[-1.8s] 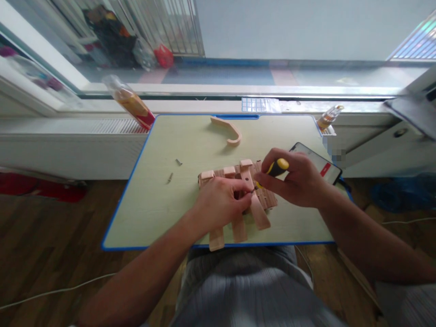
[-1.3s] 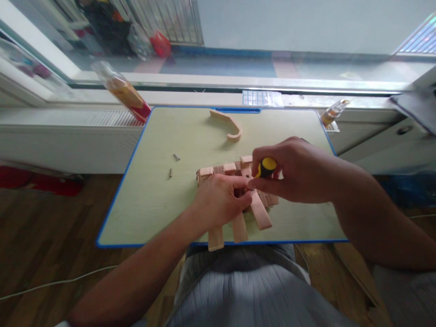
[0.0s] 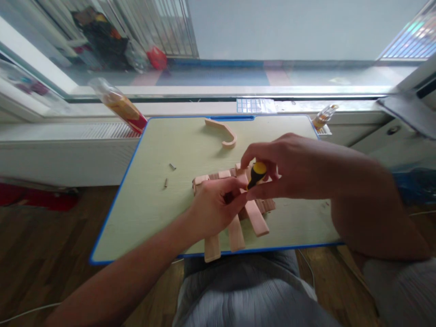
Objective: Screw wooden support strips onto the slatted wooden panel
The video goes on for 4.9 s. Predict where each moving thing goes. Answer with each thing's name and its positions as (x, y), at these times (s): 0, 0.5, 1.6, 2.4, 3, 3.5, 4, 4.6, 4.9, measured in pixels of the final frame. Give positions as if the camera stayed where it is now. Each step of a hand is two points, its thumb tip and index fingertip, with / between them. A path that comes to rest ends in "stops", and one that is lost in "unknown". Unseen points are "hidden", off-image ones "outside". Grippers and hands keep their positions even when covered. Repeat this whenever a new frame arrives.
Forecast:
yellow and black screwdriver: (256, 174) (253, 175) (253, 173) (254, 175) (253, 178) (253, 178) (253, 182) stops
left hand: (251, 193)/(248, 200) (250, 196)/(250, 192) (251, 190)/(250, 190) (252, 197)/(254, 190) (248, 198)/(248, 198) (249, 198)/(246, 198) (251, 202)/(245, 204) (249, 202)/(238, 207) (251, 206)/(248, 201)
right hand: (247, 192)/(248, 176) (255, 179)/(272, 184) (252, 186)/(249, 174) (248, 181)/(255, 182) (251, 180)/(258, 182) (241, 182)/(254, 180) (242, 182)/(260, 186) (266, 179)/(253, 181) (255, 179)/(270, 185)

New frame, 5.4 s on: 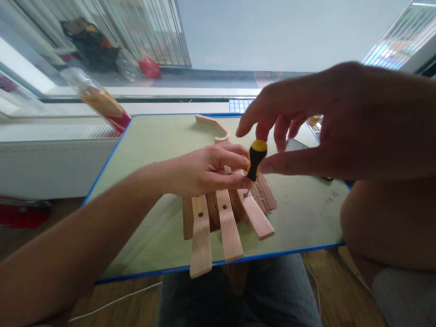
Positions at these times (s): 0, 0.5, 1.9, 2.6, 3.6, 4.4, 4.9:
yellow and black screwdriver: (255, 163) (263, 163) (262, 164) (263, 165) (262, 172) (262, 162) (263, 161)
left hand: (251, 184)/(246, 191) (253, 190)/(263, 182) (259, 190)/(264, 181) (256, 186)/(263, 186) (263, 191)/(254, 184) (261, 185)/(257, 185) (260, 185)/(261, 182)
right hand: (263, 157)/(248, 151) (269, 155)/(282, 159) (272, 154)/(284, 156) (272, 162)/(261, 157) (247, 160)/(297, 157) (281, 151)/(261, 152) (286, 151)/(278, 161)

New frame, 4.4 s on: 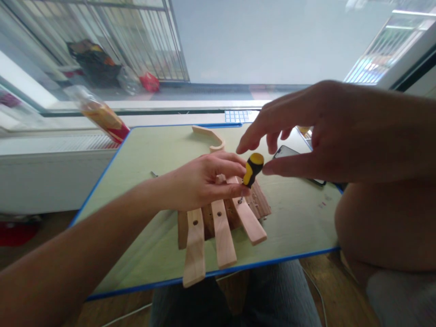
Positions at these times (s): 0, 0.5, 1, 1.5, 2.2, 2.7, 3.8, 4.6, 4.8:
left hand: (252, 193)/(249, 194) (252, 193)/(253, 190) (251, 191)/(252, 184) (254, 193)/(251, 186) (250, 191)/(248, 189) (251, 193)/(248, 186) (254, 196)/(249, 191) (254, 196)/(245, 192) (252, 195)/(250, 188)
right hand: (267, 162)/(249, 163) (273, 162)/(266, 171) (247, 167)/(291, 165) (238, 166)/(284, 169) (265, 168)/(252, 170) (264, 164)/(267, 169) (239, 164)/(289, 165) (264, 162)/(257, 164) (258, 167)/(266, 166)

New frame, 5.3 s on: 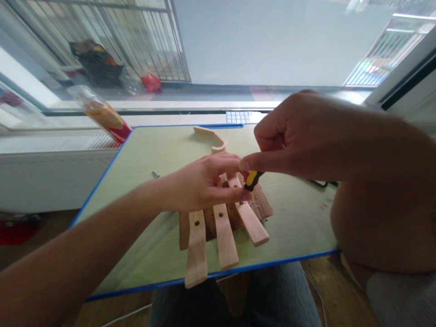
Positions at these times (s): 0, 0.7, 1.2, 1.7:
right hand: (244, 166)/(284, 165) (240, 152)/(276, 162) (270, 168)/(257, 171) (250, 165)/(278, 167)

